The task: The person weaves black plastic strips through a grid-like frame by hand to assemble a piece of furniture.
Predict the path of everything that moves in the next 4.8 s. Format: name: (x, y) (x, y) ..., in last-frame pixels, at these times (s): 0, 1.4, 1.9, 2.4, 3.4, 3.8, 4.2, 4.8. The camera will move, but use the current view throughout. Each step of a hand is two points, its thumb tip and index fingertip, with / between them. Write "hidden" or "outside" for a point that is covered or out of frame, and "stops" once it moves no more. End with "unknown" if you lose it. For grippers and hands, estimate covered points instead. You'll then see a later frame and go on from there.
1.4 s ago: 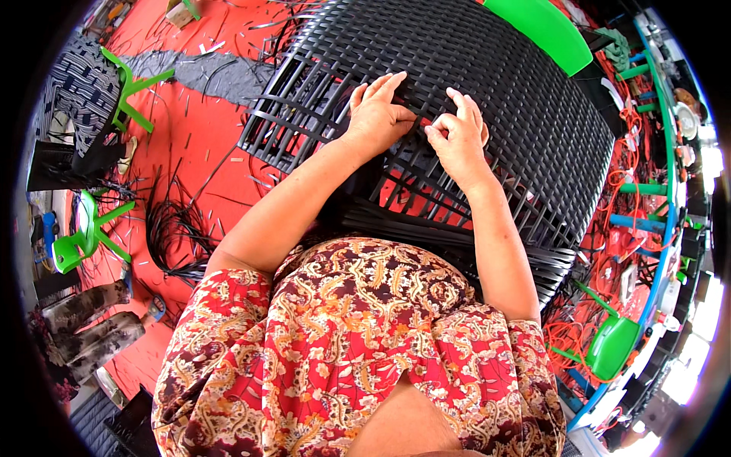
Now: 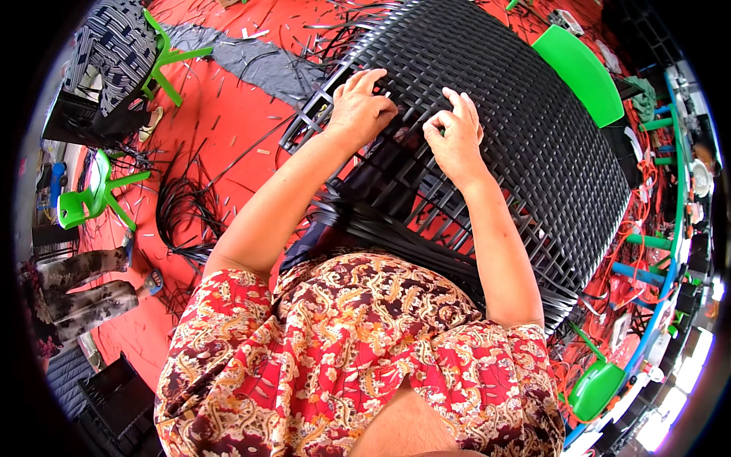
black plastic weaving strip: (411, 120) (413, 120) (388, 99) (400, 105) (386, 92) (381, 92) (376, 86) (367, 82)
left hand: (393, 118)/(396, 111) (400, 126)/(409, 117) (372, 99)/(373, 87) (381, 112)/(389, 101) (381, 95)/(377, 90) (367, 97)/(375, 87) (360, 85)/(364, 78) (355, 83)/(360, 85)
right hand: (426, 128)/(431, 129) (420, 127)/(430, 131) (394, 110)/(401, 109) (413, 115)/(419, 121) (387, 101)/(391, 96) (386, 99)/(394, 103) (383, 94)/(393, 94) (371, 80)/(376, 80)

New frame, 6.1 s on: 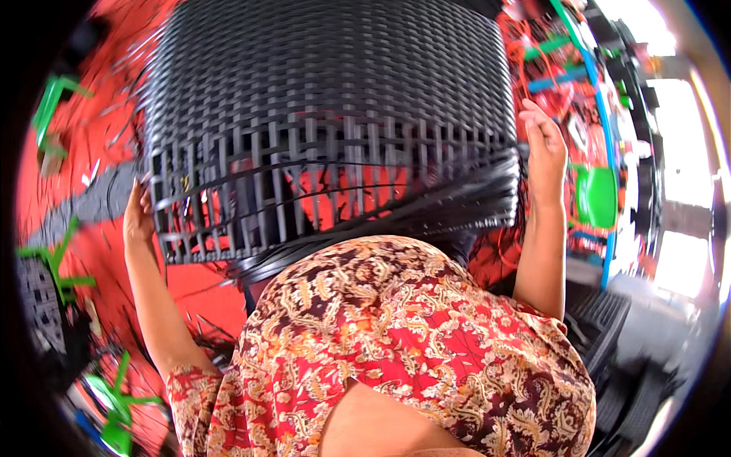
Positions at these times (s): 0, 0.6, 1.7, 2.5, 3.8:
black plastic weaving strip: (331, 158) (329, 154) (330, 126) hidden hidden
left hand: (135, 181)/(146, 178) (87, 185)/(91, 189) (250, 153)/(262, 118) (354, 151)/(362, 140) (320, 155)/(311, 171)
right hand: (530, 121)/(523, 115) (496, 155)/(498, 147) (431, 146)/(434, 133) (491, 150)/(490, 146) (531, 136)/(510, 121)

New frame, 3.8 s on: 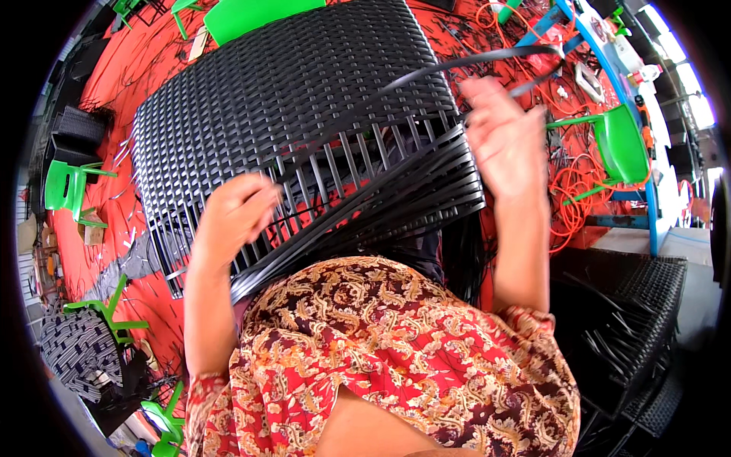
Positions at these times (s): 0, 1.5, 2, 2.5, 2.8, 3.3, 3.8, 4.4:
black plastic weaving strip: (423, 73) (504, 131) (489, 125) (432, 128) (424, 132) (388, 132) (376, 139) (347, 149)
left hand: (278, 191)/(276, 207) (413, 143)/(408, 140) (418, 142)/(417, 138) (403, 145)/(404, 140) (386, 149)/(384, 143) (381, 140)/(378, 136) (361, 150)/(362, 144) (331, 161)/(330, 154)
right hand: (493, 95)/(468, 86) (471, 127)/(468, 123) (457, 125)/(454, 122) (418, 141)/(415, 130) (418, 136)/(427, 137) (392, 138)/(391, 128) (376, 141)/(382, 139) (351, 150)/(359, 149)

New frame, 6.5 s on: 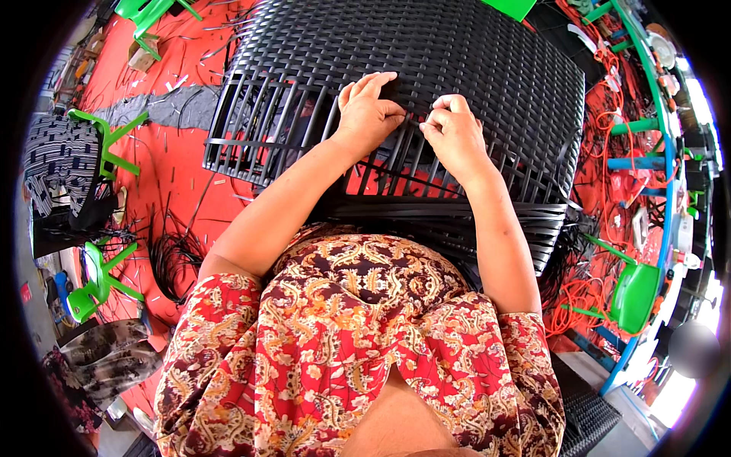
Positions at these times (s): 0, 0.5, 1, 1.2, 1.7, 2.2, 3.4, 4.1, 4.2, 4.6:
black plastic weaving strip: (417, 119) (399, 112) (399, 113) (400, 116) (367, 106) (370, 109) (327, 97) (336, 90) (336, 91) (308, 84)
left hand: (398, 122)/(400, 114) (357, 90)/(356, 88) (368, 117)/(372, 110) (375, 121)/(377, 115) (360, 113)/(361, 106) (357, 116)/(363, 106) (319, 99)/(317, 93) (326, 96)/(328, 88) (325, 97)/(327, 88) (292, 88)/(292, 81)
right hand: (424, 128)/(432, 132) (429, 118)/(427, 107) (412, 112)/(414, 105) (415, 116)/(416, 109) (374, 107)/(374, 101) (375, 111)/(387, 116) (331, 99)/(337, 99) (338, 93)/(345, 92) (337, 93)/(344, 92) (314, 88)/(314, 78)

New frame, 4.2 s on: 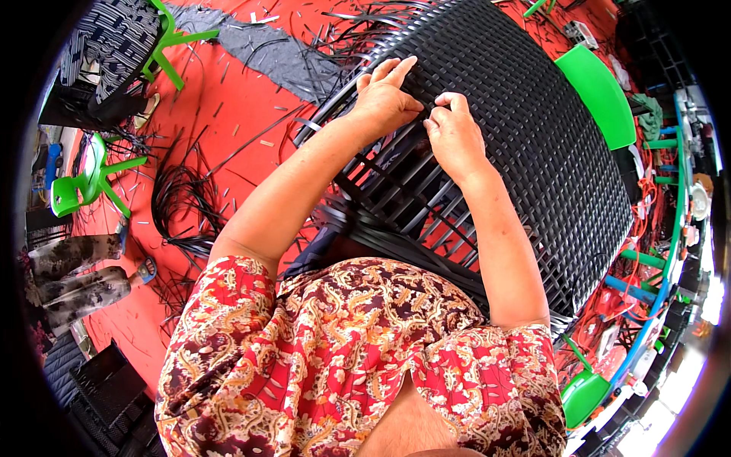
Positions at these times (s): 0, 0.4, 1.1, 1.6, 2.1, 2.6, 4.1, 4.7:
black plastic weaving strip: (426, 118) (409, 100) (406, 99) (387, 85) (384, 78) (385, 82) (470, 203) (479, 209)
left hand: (412, 116)/(418, 110) (391, 94)/(395, 87) (393, 97)/(400, 90) (363, 82)/(366, 73) (370, 87)/(367, 77) (363, 78)/(359, 81) (332, 44)/(339, 51) (309, 42)/(299, 57)
right hand: (429, 122)/(434, 124) (415, 108)/(417, 97) (411, 104)/(418, 104) (392, 90)/(401, 92) (383, 72)/(384, 80) (389, 83)/(402, 76) (524, 322)/(528, 317) (539, 289)/(542, 286)

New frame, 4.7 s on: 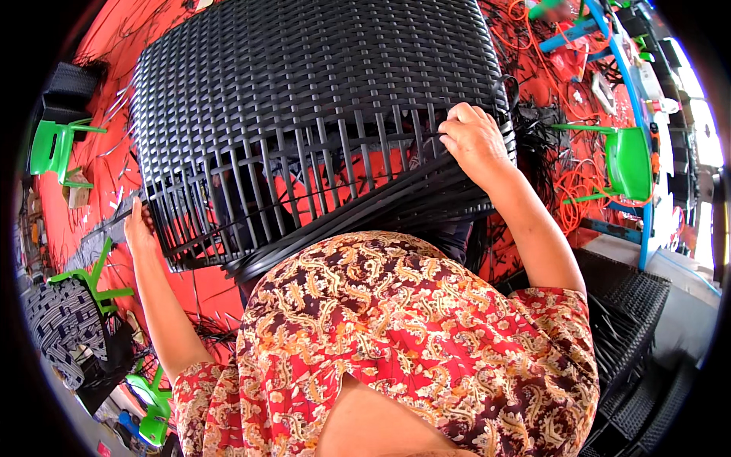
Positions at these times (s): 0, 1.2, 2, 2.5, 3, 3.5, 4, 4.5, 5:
black plastic weaving strip: (320, 149) (321, 149) (307, 154) (318, 151) (324, 145) (320, 142) (321, 138) (307, 136) (309, 132)
left hand: (135, 196)/(142, 209) (130, 201)/(137, 201) (123, 203)/(131, 203) (118, 208)/(123, 206) (120, 205)/(125, 206) (119, 207)/(123, 211) (138, 154)/(114, 148) (375, 150)/(377, 131) (366, 150)/(377, 138)
right hand: (445, 139)/(445, 134) (473, 120)/(479, 126) (451, 133)/(449, 129) (424, 131)/(425, 119) (494, 130)/(490, 118) (488, 131)/(491, 129) (481, 137)/(482, 133) (463, 131)/(464, 133) (470, 115)/(474, 121)

